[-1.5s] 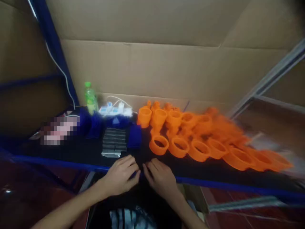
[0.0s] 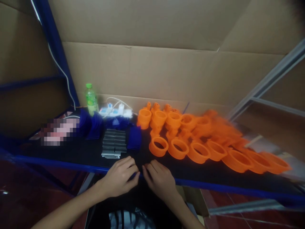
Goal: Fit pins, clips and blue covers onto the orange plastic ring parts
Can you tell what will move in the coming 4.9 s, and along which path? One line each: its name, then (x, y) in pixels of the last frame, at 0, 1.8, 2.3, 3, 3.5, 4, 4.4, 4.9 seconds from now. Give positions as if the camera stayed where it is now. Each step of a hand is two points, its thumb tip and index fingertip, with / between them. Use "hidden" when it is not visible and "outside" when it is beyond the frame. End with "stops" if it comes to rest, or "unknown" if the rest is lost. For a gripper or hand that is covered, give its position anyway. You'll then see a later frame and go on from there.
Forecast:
orange plastic ring part: (218, 130) (218, 130) (171, 146) (109, 167) (95, 164) stops
left hand: (138, 172)/(137, 175) (138, 172)/(136, 176) (138, 172)/(137, 176) (95, 145)/(110, 137) (90, 137)/(106, 136) (90, 141)/(107, 140) stops

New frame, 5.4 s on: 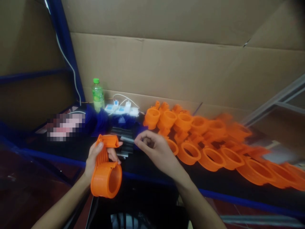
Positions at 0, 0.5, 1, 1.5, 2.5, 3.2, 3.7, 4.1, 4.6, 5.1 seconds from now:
orange plastic ring part: (106, 169) (108, 171) (108, 175) (107, 178) (106, 180) (107, 180) (105, 185) (104, 186) (110, 187) (112, 186)
serrated metal strip: (128, 139) (127, 141) (129, 143) (131, 145) (133, 145) (129, 143) (131, 147) (133, 148) (129, 149) (122, 147)
left hand: (104, 141)/(117, 142) (108, 145)/(119, 142) (112, 147)/(120, 144) (114, 148)/(122, 149) (114, 147)/(123, 150) (113, 146)/(122, 148) (115, 148)/(121, 150) (118, 149)/(122, 149) (123, 152)/(126, 153) (123, 152)/(125, 151)
right hand: (136, 139)/(136, 141) (133, 143)/(135, 146) (136, 142)/(138, 146) (138, 144)/(141, 148) (137, 143)/(143, 147) (136, 142)/(137, 146) (137, 146)/(136, 149) (139, 145)/(138, 150) (134, 147)/(134, 150) (130, 144)/(128, 147)

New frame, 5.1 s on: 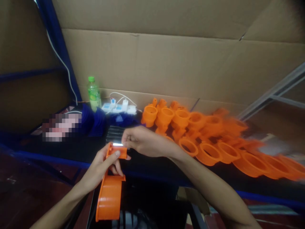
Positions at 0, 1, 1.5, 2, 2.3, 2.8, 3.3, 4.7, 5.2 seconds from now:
orange plastic ring part: (110, 184) (102, 162) (105, 165) (107, 166) (114, 176) (117, 180) (107, 181) (110, 174) (110, 176)
serrated metal strip: (119, 145) (92, 129) (99, 129) (101, 131) (112, 136) (115, 140) (109, 138) (103, 136) (103, 136)
black clip: hidden (126, 141) (125, 144) (128, 138) (125, 139) (114, 145) (111, 142) (106, 139) (106, 139)
small blue end cap: hidden hidden hidden hidden hidden hidden hidden (119, 132) (115, 139)
left hand: (120, 150)/(123, 149) (91, 134)/(101, 131) (97, 136)/(104, 136) (103, 140)/(105, 138) (115, 146)/(117, 140) (118, 148)/(119, 143) (110, 141)/(118, 143) (105, 137)/(112, 135) (106, 140)/(110, 136)
right hand: (127, 142)/(125, 146) (129, 145)/(130, 141) (130, 147)/(130, 143) (133, 140)/(134, 137) (132, 143)/(131, 139) (123, 147)/(118, 146) (129, 116)/(123, 114) (124, 134)/(123, 132) (119, 144)/(117, 140)

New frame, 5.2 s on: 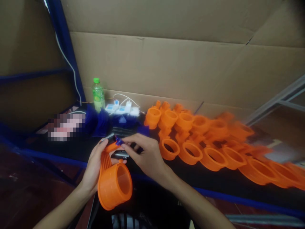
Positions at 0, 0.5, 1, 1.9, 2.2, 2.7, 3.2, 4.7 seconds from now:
orange plastic ring part: (113, 177) (118, 180) (114, 188) (121, 189) (119, 188) (124, 173) (125, 178) (133, 167)
serrated metal strip: (107, 137) (109, 139) (112, 142) hidden hidden hidden hidden hidden
small blue end cap: (119, 141) (119, 144) (119, 149) (115, 151) (106, 149) (107, 145) (104, 149) (120, 151)
blue plastic cover: (143, 136) (143, 136) (143, 136) (143, 136) (142, 136) (142, 130) (131, 153) (149, 160)
left hand: (110, 141)/(114, 138) (113, 144)/(114, 140) (115, 147)/(116, 142) (119, 150)/(123, 139) (109, 147)/(116, 135) (111, 143)/(115, 132) (106, 148)/(109, 133) (130, 152)/(127, 126)
right hand: (124, 145)/(121, 142) (127, 151)/(121, 146) (129, 160)/(122, 153) (142, 130)/(145, 131) (147, 131)/(150, 126) (145, 126)/(143, 118) (125, 163)/(128, 144) (140, 141)/(136, 139)

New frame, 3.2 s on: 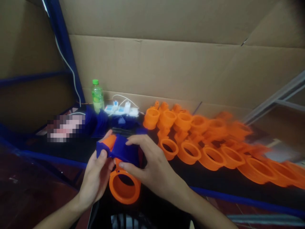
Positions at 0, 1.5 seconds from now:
orange plastic ring part: (123, 178) (131, 167)
small blue end cap: (102, 149) (118, 151)
blue plastic cover: (126, 151) (143, 158)
left hand: (104, 148)/(108, 133) (128, 152)/(126, 127)
right hand: (123, 163)/(126, 144) (137, 141)/(134, 139)

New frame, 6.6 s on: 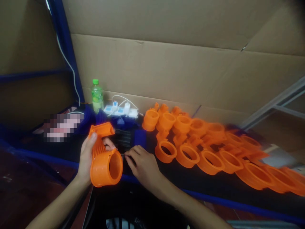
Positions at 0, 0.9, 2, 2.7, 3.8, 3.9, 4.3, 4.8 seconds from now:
orange plastic ring part: (105, 159) (114, 172) (115, 179) (113, 183) (120, 183) (119, 184) stops
serrated metal strip: (123, 155) (141, 138) (143, 143) (143, 146) (145, 153) (146, 153) (145, 156) (132, 149)
left hand: (96, 132)/(108, 138) (118, 142)/(123, 142) (120, 146)/(126, 147) (121, 149)/(125, 149) (124, 162)/(125, 143) (124, 162)/(126, 143) (129, 166)/(129, 144) (131, 161)/(130, 145)
right hand: (128, 155)/(126, 155) (148, 142)/(147, 140) (150, 147)/(147, 147) (151, 149)/(150, 151) (152, 153)/(150, 155) (153, 154)/(150, 155) (152, 156)/(150, 157) (140, 150)/(144, 153)

